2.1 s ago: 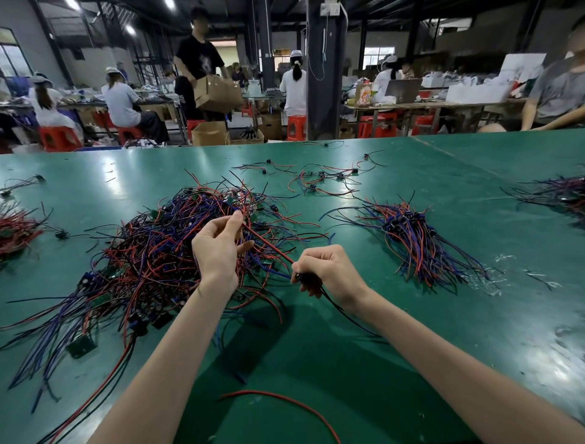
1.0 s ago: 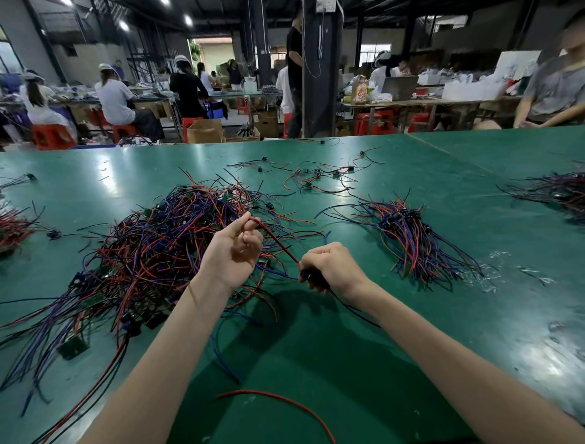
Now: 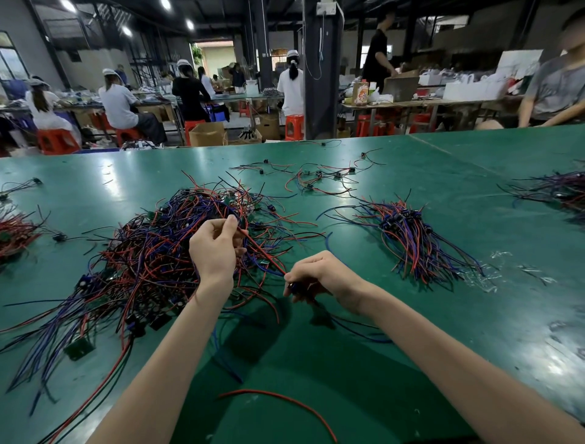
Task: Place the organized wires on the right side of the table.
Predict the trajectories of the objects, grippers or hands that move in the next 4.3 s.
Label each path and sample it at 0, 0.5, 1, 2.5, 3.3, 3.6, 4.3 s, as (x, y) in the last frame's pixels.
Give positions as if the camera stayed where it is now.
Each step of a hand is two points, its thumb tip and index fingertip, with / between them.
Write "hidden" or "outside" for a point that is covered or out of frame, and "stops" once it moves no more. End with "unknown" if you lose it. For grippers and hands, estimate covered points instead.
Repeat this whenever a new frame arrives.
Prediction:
small circuit board with red, black and blue wires: (294, 286) (321, 244) (319, 249) (357, 225) (348, 245) (347, 244) (354, 207)
left hand: (230, 216)/(235, 226) (319, 259)/(321, 260) (322, 266)/(324, 267) (330, 288)/(341, 287) (327, 257)/(327, 258) (327, 256)/(327, 258) (327, 277)/(331, 283)
right hand: (286, 279)/(284, 291) (319, 231)/(315, 235) (315, 234)/(310, 244) (344, 228)/(353, 221) (341, 231)/(344, 237) (338, 230)/(341, 235) (342, 213)/(351, 206)

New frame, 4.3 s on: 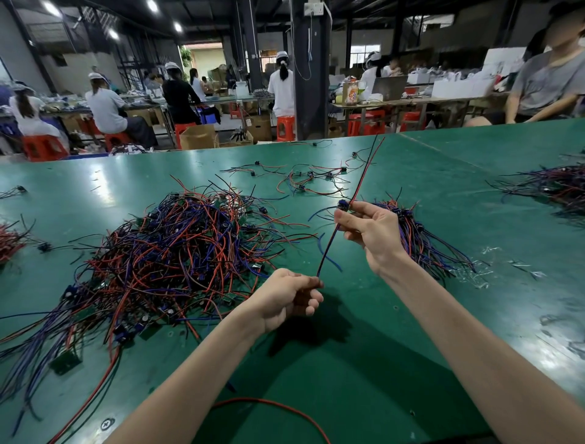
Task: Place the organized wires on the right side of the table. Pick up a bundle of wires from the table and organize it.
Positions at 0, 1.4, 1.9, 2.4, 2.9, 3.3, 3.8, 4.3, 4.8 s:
small circuit board with red, black and blue wires: (345, 209) (390, 219) hidden hidden hidden hidden hidden hidden hidden
small circuit board with thin wire leads: hidden hidden hidden hidden hidden hidden hidden (208, 214) (198, 185)
left hand: (320, 279)/(323, 286) (321, 266)/(328, 279) (323, 270)/(330, 282) (239, 208)/(244, 202) (186, 223)/(178, 222) (171, 184)/(170, 189) (235, 263)/(226, 272) (218, 217)/(207, 216) (184, 172)/(179, 169)
right hand: (333, 214)/(342, 207) (384, 219)/(392, 219) (388, 227)/(371, 209) (328, 253)/(316, 235) (322, 253)/(313, 246) stops

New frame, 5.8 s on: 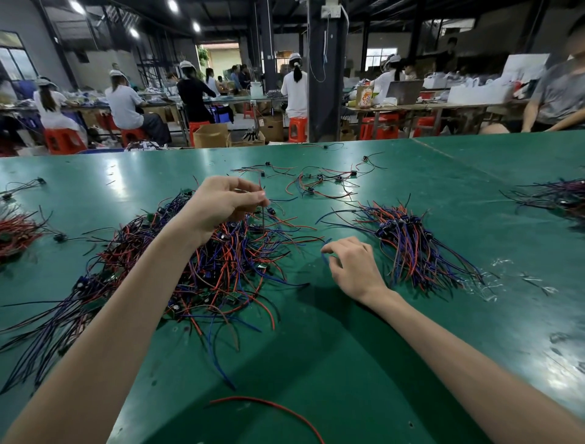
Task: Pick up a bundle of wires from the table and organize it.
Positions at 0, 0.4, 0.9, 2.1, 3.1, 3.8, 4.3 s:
small circuit board with red and blue wires: hidden hidden hidden (327, 252) hidden (302, 204) (302, 204)
left hand: (263, 196)/(261, 194) (271, 199)/(250, 174) (217, 237)/(211, 239) (325, 265)/(322, 264) (281, 243)/(291, 248) (290, 277)/(305, 278) (290, 273)/(305, 273)
right hand: (331, 255)/(322, 250) (332, 256)/(323, 251) (330, 257)/(321, 255) (331, 241)/(324, 245) (333, 163)/(338, 173) (257, 251)/(260, 248) (256, 212)/(252, 219)

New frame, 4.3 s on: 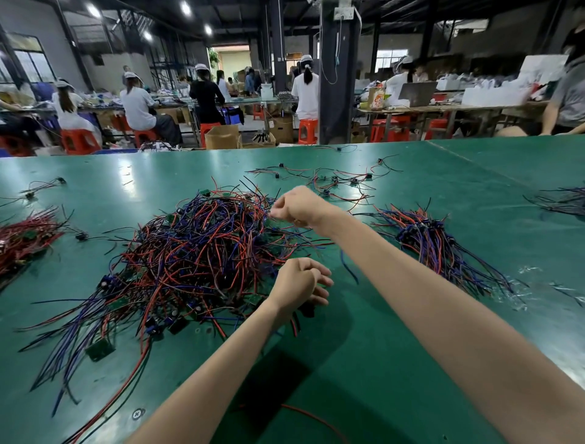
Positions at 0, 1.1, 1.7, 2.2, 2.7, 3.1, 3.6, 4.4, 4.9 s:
small circuit board with red, black and blue wires: (269, 220) (278, 224) (326, 247) (319, 249) (304, 238) (309, 249) (317, 254) (314, 255) (308, 263)
left hand: (311, 276)/(327, 276) (273, 218)/(287, 222) (322, 239)/(320, 260) (315, 237)/(321, 238) (294, 229)/(306, 226) (302, 238)/(311, 237) (315, 245)/(320, 247) (313, 240)/(321, 240) (316, 243)/(313, 254)
right hand: (277, 214)/(274, 221) (329, 251)/(322, 250) (333, 245)/(323, 242) (326, 252)/(329, 248) (340, 250)/(324, 249) (313, 257)/(303, 257) (310, 265)/(305, 266) (311, 267)/(318, 264) (305, 272)/(305, 278)

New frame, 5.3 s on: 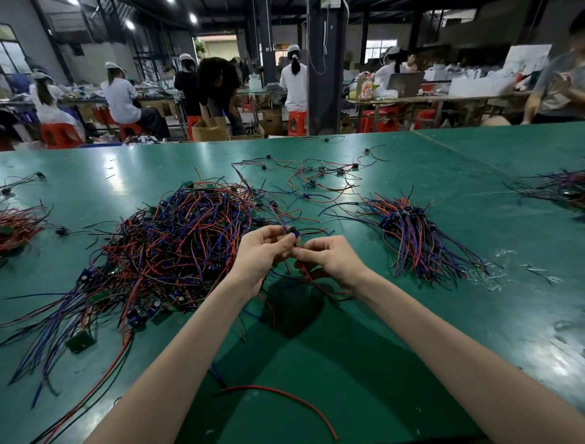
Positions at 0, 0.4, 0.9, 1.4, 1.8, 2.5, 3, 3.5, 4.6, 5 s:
small circuit board with red, black and blue wires: (292, 234) (282, 223) (263, 221) (263, 219) (257, 219) (252, 214) (250, 216) (248, 210) (249, 217) (258, 211)
left hand: (292, 237)/(292, 232) (288, 234)/(278, 220) (268, 222)/(255, 212) (271, 223)/(264, 219) (265, 224)/(257, 219) (255, 221)/(249, 212) (256, 222)/(244, 210) (253, 219)/(242, 210) (254, 226)/(248, 221) (262, 220)/(257, 214)
right hand: (290, 254)/(293, 259) (291, 262)/(297, 265) (287, 270)/(295, 271) (300, 275)/(302, 273) (292, 278)/(297, 278) (294, 277)/(294, 278) (294, 286)/(297, 286) (292, 279)/(293, 279) (284, 283)/(288, 282) (290, 291)/(290, 288)

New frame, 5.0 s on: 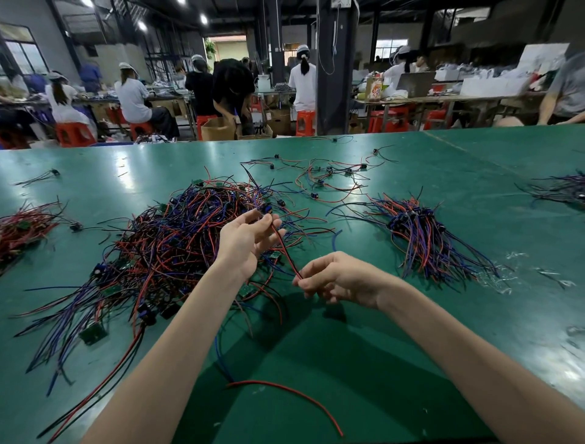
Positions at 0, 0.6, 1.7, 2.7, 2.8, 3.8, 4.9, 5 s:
small circuit board with red, black and blue wires: (266, 210) (335, 255) (325, 268) (327, 275) (329, 277) (310, 247) (409, 217) hidden
left hand: (270, 218)/(265, 213) (331, 265)/(336, 256) (334, 258)/(333, 272) (337, 266)/(338, 276) (339, 267)/(339, 278) (311, 232)/(321, 236) (312, 240)/(321, 232) (304, 240)/(315, 232)
right hand: (297, 289)/(297, 286) (327, 241)/(325, 247) (367, 207)/(369, 216) (373, 213)/(374, 220) (372, 219)/(373, 225) (308, 234)/(310, 251) (418, 214)/(425, 217) (416, 219)/(430, 211)

